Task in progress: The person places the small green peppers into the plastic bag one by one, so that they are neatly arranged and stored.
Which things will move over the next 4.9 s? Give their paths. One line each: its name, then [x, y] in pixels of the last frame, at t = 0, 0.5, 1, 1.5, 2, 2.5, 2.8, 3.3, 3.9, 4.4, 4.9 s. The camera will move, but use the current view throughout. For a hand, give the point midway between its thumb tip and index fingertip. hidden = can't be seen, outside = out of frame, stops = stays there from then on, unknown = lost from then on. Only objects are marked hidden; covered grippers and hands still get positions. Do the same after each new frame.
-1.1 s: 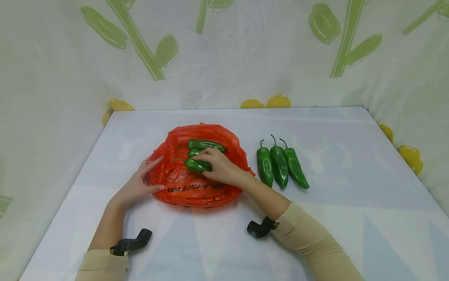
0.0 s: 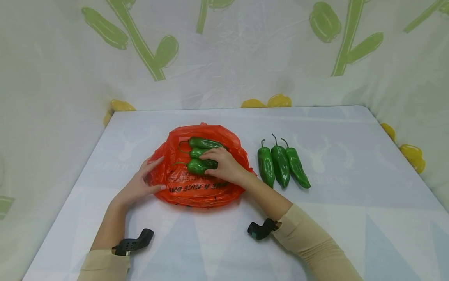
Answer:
right hand: [200, 166] [204, 164] [212, 161] [222, 161] [238, 159] [258, 155] [269, 152] [283, 145] [288, 147] [289, 155] [293, 152]

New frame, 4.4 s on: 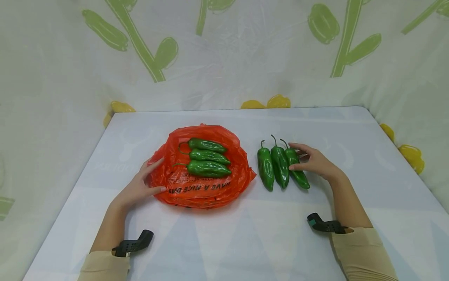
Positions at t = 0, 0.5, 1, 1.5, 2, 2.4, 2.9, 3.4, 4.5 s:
green pepper: [297, 168] [300, 159] [302, 155] [299, 150] [291, 149] [282, 150] [270, 148] [258, 149] [211, 157]
right hand: [289, 156] [293, 153] [296, 146] [294, 142] [285, 143] [276, 146] [264, 145] [252, 147] [207, 157]

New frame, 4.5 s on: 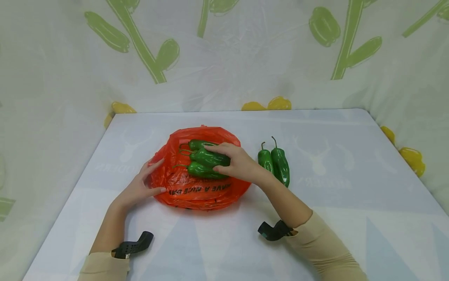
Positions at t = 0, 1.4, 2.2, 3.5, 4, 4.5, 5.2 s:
green pepper: [212, 158] [205, 185] stops
right hand: [207, 158] [198, 186] [199, 180] [221, 163] [240, 157] [264, 154] [277, 154]

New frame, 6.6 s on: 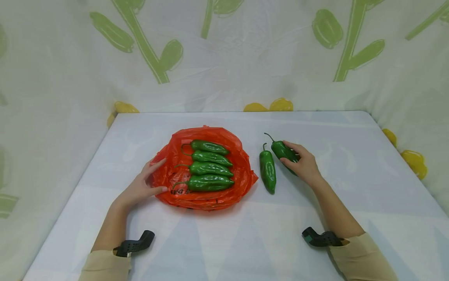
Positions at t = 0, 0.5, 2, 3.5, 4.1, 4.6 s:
green pepper: [288, 156] [279, 148] [247, 140] [212, 149] stops
right hand: [282, 151] [273, 145] [240, 138] [205, 146] [205, 145] [206, 143]

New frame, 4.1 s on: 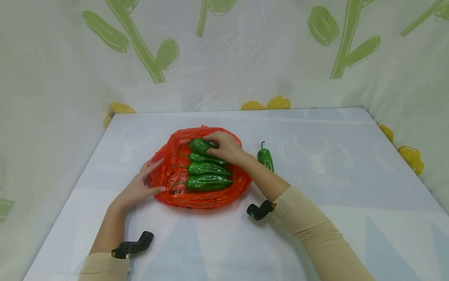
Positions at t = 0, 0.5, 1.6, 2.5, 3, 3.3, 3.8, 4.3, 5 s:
right hand: [203, 145] [204, 142] [231, 141] [256, 147] [260, 154] [259, 157] [261, 156] [261, 154] [260, 153]

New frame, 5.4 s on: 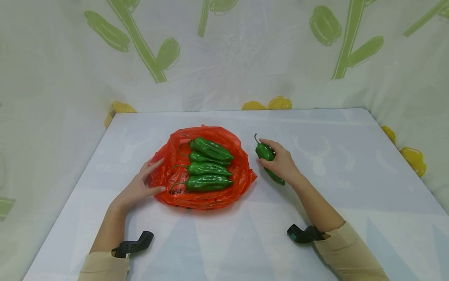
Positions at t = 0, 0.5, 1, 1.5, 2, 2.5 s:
green pepper: [269, 163] [265, 157] [255, 152] [242, 150] [223, 150] [210, 156]
right hand: [259, 150] [253, 144] [242, 140] [227, 139] [208, 145] [200, 155]

